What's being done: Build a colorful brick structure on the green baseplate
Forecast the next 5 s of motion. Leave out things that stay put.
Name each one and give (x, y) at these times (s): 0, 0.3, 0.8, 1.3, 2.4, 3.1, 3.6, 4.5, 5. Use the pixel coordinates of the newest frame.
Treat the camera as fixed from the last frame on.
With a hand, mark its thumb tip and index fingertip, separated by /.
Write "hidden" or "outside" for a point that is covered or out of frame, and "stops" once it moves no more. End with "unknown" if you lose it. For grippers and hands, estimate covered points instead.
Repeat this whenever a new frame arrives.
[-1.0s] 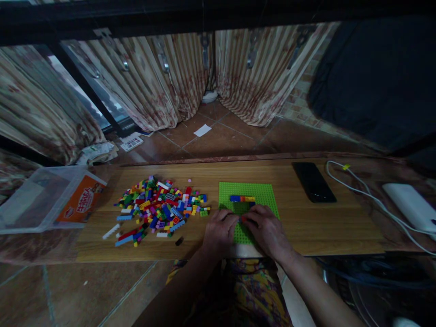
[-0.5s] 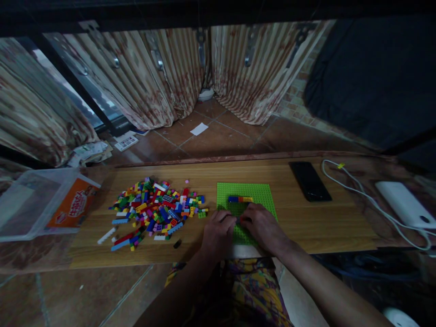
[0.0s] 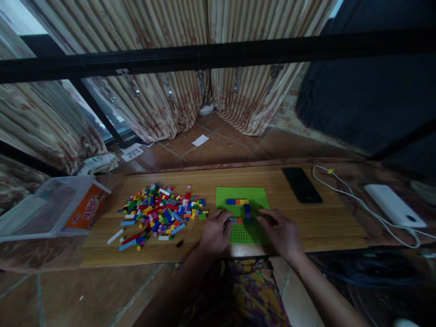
left hand: (230, 221)/(234, 216) (230, 214)/(231, 216) (235, 220)/(230, 218) (235, 220)/(231, 221) (170, 255)/(176, 253) (171, 238)/(173, 230) (167, 222)/(168, 212) (172, 236)/(167, 228) (170, 250)/(166, 234)
right hand: (258, 218)/(257, 213) (251, 219)/(254, 225) (248, 219)/(252, 224) (248, 221)/(253, 224) (227, 250)/(228, 253) (230, 249)/(234, 250) (230, 246)/(233, 252) (229, 246)/(233, 252) (204, 226)/(202, 226)

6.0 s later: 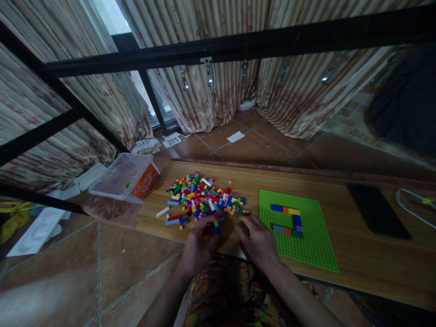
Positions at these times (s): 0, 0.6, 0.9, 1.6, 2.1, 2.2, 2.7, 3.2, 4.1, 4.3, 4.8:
blue brick: hidden (226, 236) (227, 244) (217, 240) (215, 231) (214, 230) (214, 228) (216, 230) (240, 235) (249, 236) (276, 224)
small lime green brick: (216, 224) hidden hidden (230, 227) stops
left hand: (217, 237)/(217, 221) (225, 246)/(231, 231) (231, 252)/(233, 240) (221, 247)/(221, 235) (220, 237)/(217, 224) (219, 237)/(216, 224) (219, 234)/(215, 222) (222, 237)/(216, 223) (242, 244)/(241, 225) (252, 246)/(254, 230) (261, 240)/(262, 226)
right hand: (238, 226)/(236, 221) (227, 232)/(226, 235) (229, 239)/(229, 244) (243, 229)/(237, 226) (243, 227)/(236, 220) (243, 226)/(238, 223) (241, 227)/(235, 219) (242, 227)/(235, 217) (249, 244)/(240, 230) (257, 245)/(248, 229) (279, 231)/(276, 219)

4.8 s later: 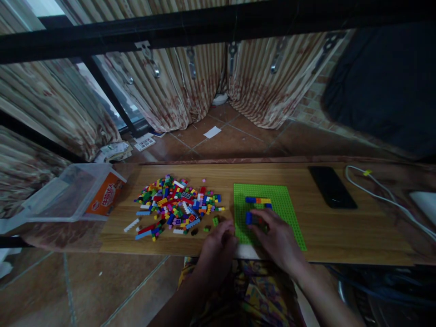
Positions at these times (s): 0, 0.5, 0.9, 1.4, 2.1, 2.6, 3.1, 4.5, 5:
left hand: (235, 238)/(236, 223) (242, 221)/(246, 208) (240, 212)/(247, 205) (245, 209)/(247, 205) (246, 211)/(246, 205) (245, 211)/(245, 207) (242, 205)/(243, 207) (147, 239)/(140, 232) (172, 233)/(167, 224)
right hand: (252, 224)/(249, 214) (254, 216)/(249, 205) (258, 212)/(251, 209) (253, 212)/(250, 208) (253, 212)/(249, 210) (252, 213)/(250, 211) (261, 208)/(256, 206) (190, 224)/(186, 220) (197, 222)/(191, 216)

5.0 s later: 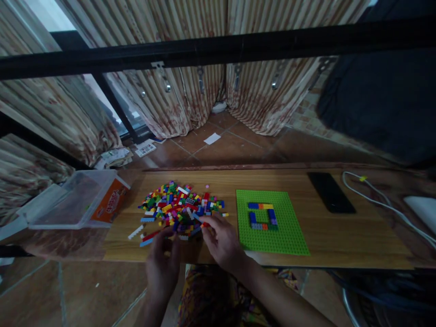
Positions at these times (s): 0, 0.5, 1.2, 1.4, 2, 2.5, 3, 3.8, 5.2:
small orange brick: (204, 225) (245, 228) (253, 207) (252, 207) (253, 209) hidden hidden hidden (254, 210)
left hand: (179, 239)/(174, 230) (245, 232)/(249, 228) (253, 210)/(258, 211) (253, 209)/(257, 210) (245, 205)/(250, 205) (245, 208)/(249, 202) (248, 209)/(250, 203) (248, 208)/(252, 213) (248, 209)/(250, 212)
right hand: (204, 228)/(197, 221) (252, 227)/(247, 223) (306, 238)/(301, 236) (305, 237)/(300, 236) (271, 210)/(262, 207) (256, 207)/(250, 210) (257, 206)/(253, 207) (257, 207)/(253, 208) (267, 202)/(262, 205)

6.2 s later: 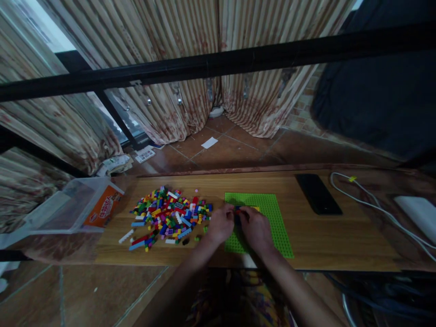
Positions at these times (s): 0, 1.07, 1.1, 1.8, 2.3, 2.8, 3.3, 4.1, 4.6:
left hand: (230, 214)/(237, 209) (232, 215)/(238, 212) (232, 215)/(238, 212) (230, 214)/(235, 211) (233, 212)/(236, 203) (257, 241)/(247, 211) (261, 248)/(247, 211) (136, 237)/(119, 233) (151, 224)/(135, 220)
right hand: (244, 213)/(238, 210) (242, 212)/(237, 213) (242, 212)/(237, 213) (240, 219)/(238, 214) (266, 214)/(263, 206) (255, 229)/(254, 209) (257, 227)/(255, 208) (228, 213)/(231, 194) (229, 213)/(229, 195)

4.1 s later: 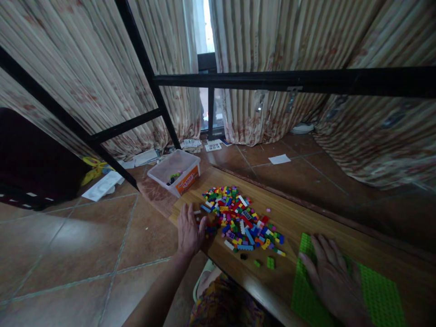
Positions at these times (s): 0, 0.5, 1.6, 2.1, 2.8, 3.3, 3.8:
long white brick: (197, 213) hidden (208, 211) stops
left hand: (204, 217)/(193, 204) (218, 213)/(206, 201) (195, 190)/(196, 184) (198, 191)/(199, 186) stops
right hand: (304, 256)/(314, 236) (305, 256)/(311, 236) (259, 289)/(253, 273) (268, 266)/(268, 253) (262, 255)/(256, 247) (231, 249)/(228, 244) (242, 231)/(241, 229)

